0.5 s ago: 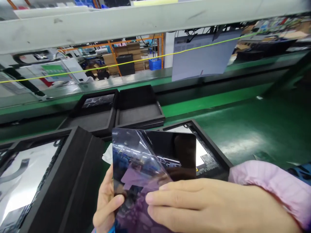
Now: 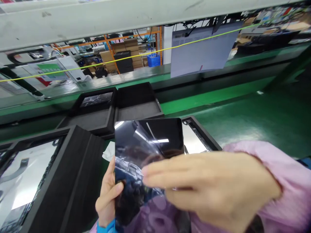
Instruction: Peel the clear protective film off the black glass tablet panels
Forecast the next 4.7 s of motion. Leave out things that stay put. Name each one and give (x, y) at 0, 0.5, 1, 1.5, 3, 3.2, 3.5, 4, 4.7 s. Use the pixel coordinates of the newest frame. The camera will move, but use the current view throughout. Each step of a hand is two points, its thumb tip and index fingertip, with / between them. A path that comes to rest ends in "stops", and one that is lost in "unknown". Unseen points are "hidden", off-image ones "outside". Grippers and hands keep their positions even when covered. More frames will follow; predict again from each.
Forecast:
black glass tablet panel with clear film: (151, 178) (156, 165) (152, 156) (154, 154) hidden hidden hidden outside outside
black foam tray: (137, 102) (137, 102) (137, 102) (137, 102) (82, 109) outside outside outside outside
left hand: (124, 174)/(118, 151) (123, 148)/(123, 137) (128, 149)/(128, 142) (127, 149)/(118, 132) unknown
right hand: (180, 204)/(181, 203) (158, 112)/(170, 119) (158, 114)/(165, 118) (158, 110)/(165, 116) (130, 124)/(133, 115) (96, 137)/(99, 128) (68, 147)/(56, 145) (112, 141)/(103, 137) (147, 133)/(153, 136)

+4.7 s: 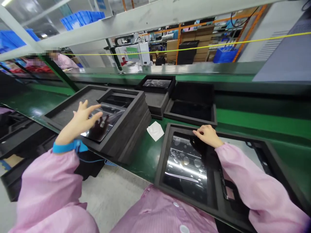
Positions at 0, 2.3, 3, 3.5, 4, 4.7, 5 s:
black glass tablet panel with clear film: (187, 165) (220, 172) (211, 172) (213, 159) (203, 153) (223, 157) (225, 155)
left hand: (106, 113)/(101, 107) (194, 153)/(183, 123) (177, 148)/(172, 126) (177, 130)/(179, 118) (174, 130)/(177, 123) (187, 130)/(186, 112) (188, 129)/(188, 114)
right hand: (194, 132)/(198, 138) (246, 214)/(234, 194) outside/(221, 220) (238, 123)/(251, 139) (228, 119)/(236, 130) (247, 124)/(253, 133) (245, 123)/(252, 132)

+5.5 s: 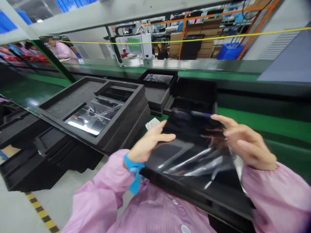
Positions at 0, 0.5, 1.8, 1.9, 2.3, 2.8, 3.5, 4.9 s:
black glass tablet panel with clear film: (192, 152) (87, 69) (104, 104) (107, 106) stops
black glass tablet panel with clear film: (246, 182) (246, 182) (246, 182) (246, 182) (246, 182) (246, 182) (253, 186) hidden
left hand: (176, 133)/(178, 119) (87, 108)/(101, 68) (93, 132)/(95, 116) (93, 124)/(96, 116) (101, 131)/(105, 112) (163, 175)/(176, 165) (182, 156)/(183, 145) (219, 163)/(204, 132)
right hand: (235, 137)/(226, 135) (216, 137)/(212, 136) unknown

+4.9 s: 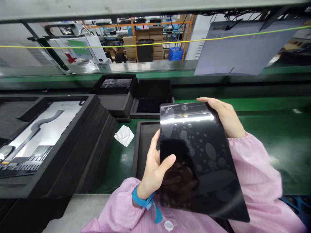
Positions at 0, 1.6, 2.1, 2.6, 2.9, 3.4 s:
black glass tablet panel with clear film: (197, 159) (189, 156) (175, 154) (178, 148) (177, 148) (185, 151)
left hand: (175, 152)/(162, 128) (166, 171)/(147, 137) (155, 158)/(135, 132) (144, 133)/(141, 118) (144, 136)/(143, 128) (144, 136)/(142, 125)

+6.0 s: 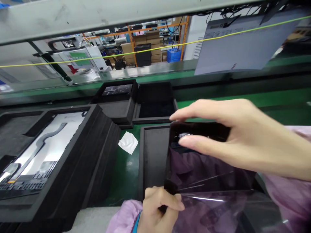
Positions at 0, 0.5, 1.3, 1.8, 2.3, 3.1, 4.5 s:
black glass tablet panel with clear film: (211, 181) (214, 184) (206, 176) (183, 162) (173, 156) (168, 154) (180, 155)
yellow sheet of red stickers: hidden hidden outside outside outside (171, 181) (178, 208)
right hand: (181, 137)/(177, 124) (173, 115)/(207, 126) (164, 112)/(178, 127) outside outside (181, 182)/(171, 176) (167, 159)/(165, 162)

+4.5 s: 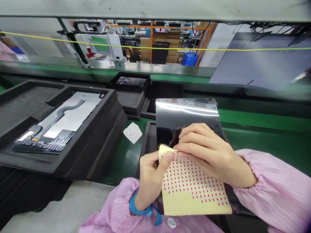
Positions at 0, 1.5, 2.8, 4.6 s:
black glass tablet panel with clear film: (190, 149) (181, 144) (175, 144) (127, 85)
yellow sheet of red stickers: (193, 181) (190, 173) (181, 162) (147, 142)
left hand: (172, 151)/(172, 169) (172, 152)/(178, 159) (166, 144)/(170, 145) (134, 143)/(134, 141)
right hand: (181, 148)/(177, 151) (182, 135)/(180, 139) (201, 131)/(203, 151) (115, 88)/(115, 91)

